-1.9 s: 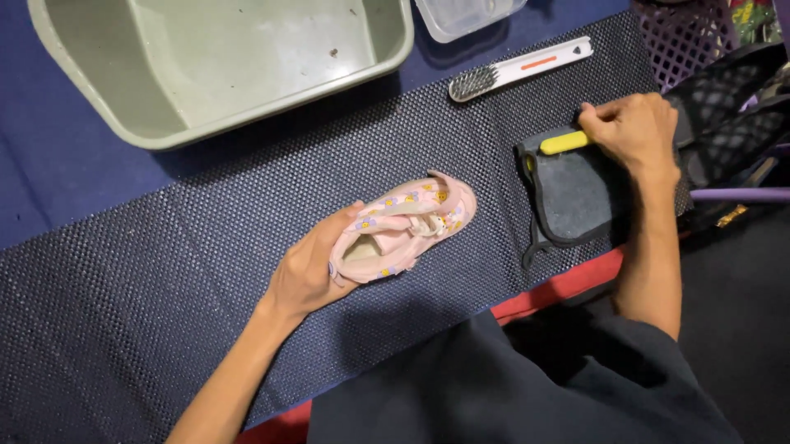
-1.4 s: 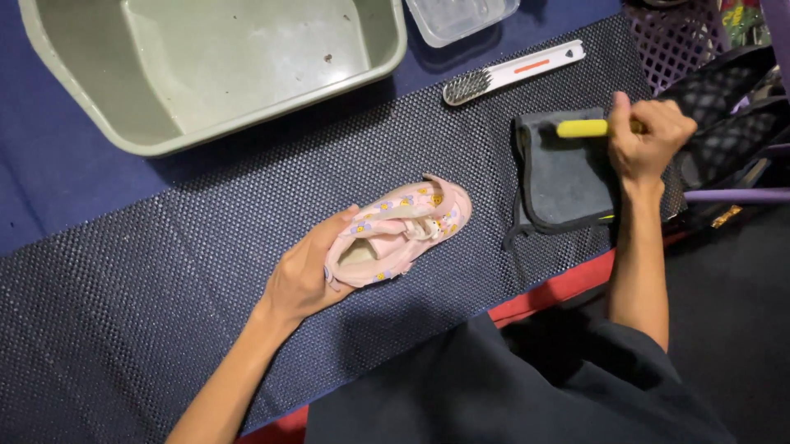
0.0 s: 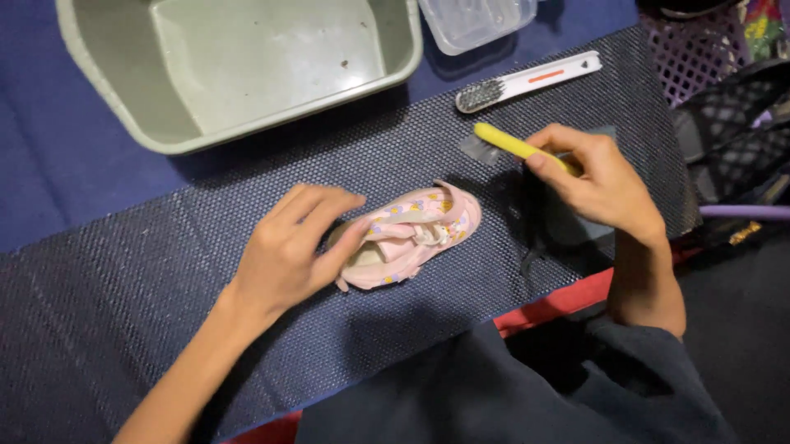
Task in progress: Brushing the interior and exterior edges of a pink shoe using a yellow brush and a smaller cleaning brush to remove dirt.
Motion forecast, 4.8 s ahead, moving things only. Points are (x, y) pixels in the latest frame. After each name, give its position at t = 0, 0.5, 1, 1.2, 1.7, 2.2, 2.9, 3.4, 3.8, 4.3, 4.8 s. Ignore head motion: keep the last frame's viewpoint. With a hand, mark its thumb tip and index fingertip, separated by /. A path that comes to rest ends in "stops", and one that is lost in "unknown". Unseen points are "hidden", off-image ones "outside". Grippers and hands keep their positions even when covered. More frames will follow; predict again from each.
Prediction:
yellow brush with grey bristles: (523, 149) (456, 151) (437, 118) (435, 118) (435, 116) (430, 118) (429, 119) (435, 105) (436, 100) (436, 99) (425, 114)
left hand: (367, 224)/(359, 203) (391, 169)/(388, 154) (362, 138)/(355, 138) (364, 134)/(360, 125) (350, 131)/(351, 127) (327, 125)/(348, 135) (363, 133)/(365, 136) (299, 91)/(292, 96) (282, 104)/(279, 87) (294, 123)/(269, 111) (337, 124)/(350, 111)
right hand: (528, 160)/(526, 164) (465, 161)/(462, 170) (445, 129)/(442, 132) (441, 131)/(438, 132) (440, 127)/(440, 130) (436, 124)/(435, 131) (433, 130)/(432, 135) (440, 113)/(442, 121) (441, 110)/(444, 119) (441, 108)/(446, 117) (430, 121)/(433, 131)

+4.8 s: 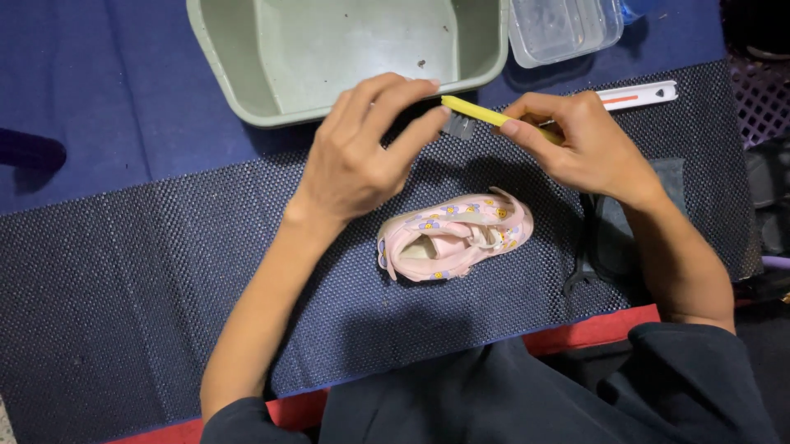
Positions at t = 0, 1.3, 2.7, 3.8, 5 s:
yellow brush with grey bristles: (499, 120) (500, 142) (505, 152) (509, 146) (497, 155)
left hand: (424, 116)/(438, 106) (454, 152)/(434, 154) (458, 160)/(476, 155) (466, 155)/(463, 155) (446, 158)/(449, 146)
right hand: (503, 127)/(502, 137) (509, 147)/(509, 157) (509, 159)/(502, 162) (509, 153)/(506, 151) (495, 161)/(497, 163)

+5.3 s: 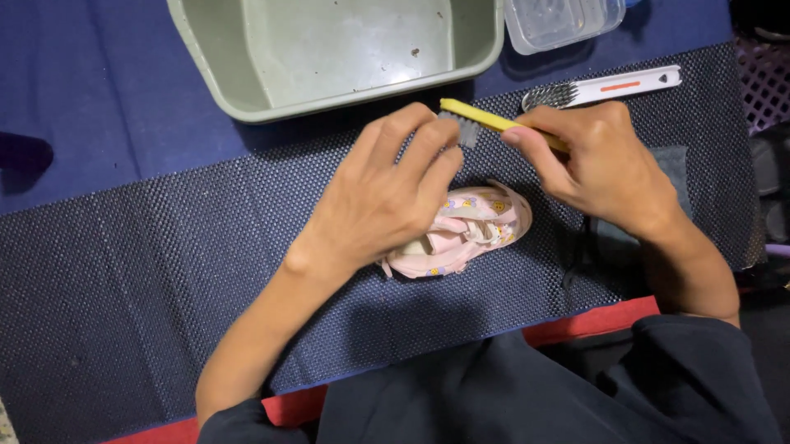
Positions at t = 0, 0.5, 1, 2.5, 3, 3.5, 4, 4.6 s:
yellow brush with grey bristles: (499, 123) (490, 136) (492, 130) (500, 155) (505, 172) (500, 170) (504, 172) (503, 162)
left hand: (447, 149)/(448, 146) (358, 83)/(365, 70) (383, 89)/(367, 94) (436, 154)/(430, 159) (454, 171)/(445, 185) (448, 191)/(431, 174) (448, 172)/(450, 186) (452, 195)/(434, 176)
right hand: (511, 130)/(514, 141) (500, 146)/(501, 149) (502, 139)/(503, 143) (509, 164)/(509, 162) (512, 180)/(523, 178) (506, 179)/(502, 174) (517, 181)/(510, 175) (514, 174)/(516, 168)

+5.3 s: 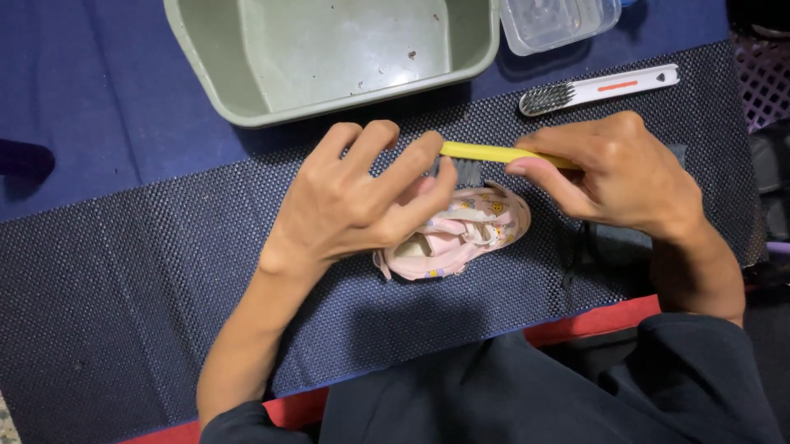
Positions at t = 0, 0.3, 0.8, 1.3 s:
yellow brush with grey bristles: (504, 154) (502, 176) (501, 153) (485, 127)
left hand: (429, 155)/(443, 162) (413, 169)/(444, 200) (437, 160)/(427, 156) (431, 148)/(424, 142)
right hand: (516, 165)/(520, 161) (515, 184)/(506, 177) (513, 165)/(513, 160) (502, 142)/(469, 121)

